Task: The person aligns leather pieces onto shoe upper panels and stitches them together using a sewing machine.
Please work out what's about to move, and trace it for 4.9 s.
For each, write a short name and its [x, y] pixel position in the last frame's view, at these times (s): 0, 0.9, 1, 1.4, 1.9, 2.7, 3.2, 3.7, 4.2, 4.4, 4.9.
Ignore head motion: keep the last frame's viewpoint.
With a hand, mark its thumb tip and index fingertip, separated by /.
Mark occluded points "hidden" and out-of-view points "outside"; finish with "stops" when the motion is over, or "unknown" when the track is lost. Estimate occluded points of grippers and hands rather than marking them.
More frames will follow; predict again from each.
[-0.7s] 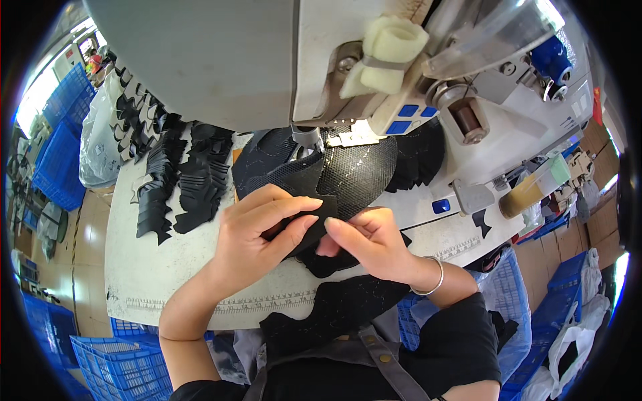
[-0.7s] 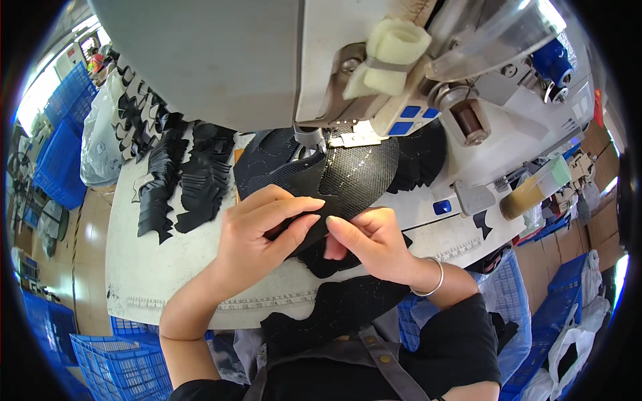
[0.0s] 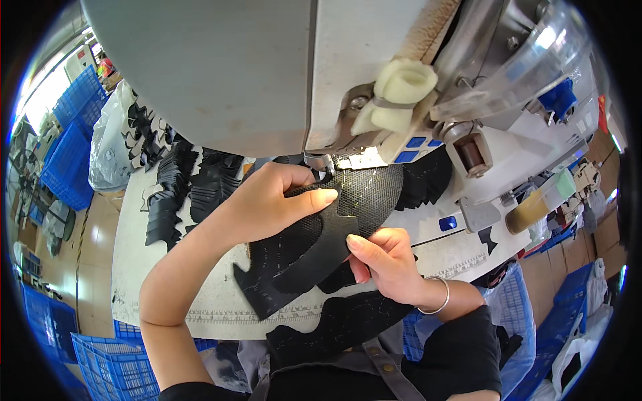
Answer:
black mesh shoe upper with leather overlay: [321, 226] [323, 226] [322, 227] [315, 213] [310, 188] [323, 180] [317, 177] [295, 182] [272, 176] [325, 178] [397, 182]
left hand: [326, 202]/[307, 210] [330, 196]/[328, 189] [333, 198]/[329, 189] [308, 183]/[292, 174] [314, 227]/[330, 201] [303, 194]/[315, 190] [291, 186]/[303, 179] [311, 221]/[322, 200] [305, 201]/[314, 187] [286, 180]/[298, 174] [275, 176]/[276, 167]
right hand: [351, 237]/[340, 265] [358, 208]/[361, 232] [359, 209]/[363, 232] [356, 194]/[355, 219] [365, 222]/[366, 218] [368, 205]/[358, 192] [364, 205]/[352, 193] [369, 213]/[356, 194] [388, 168]/[393, 146] [357, 143]/[358, 128] [417, 178]/[416, 158]

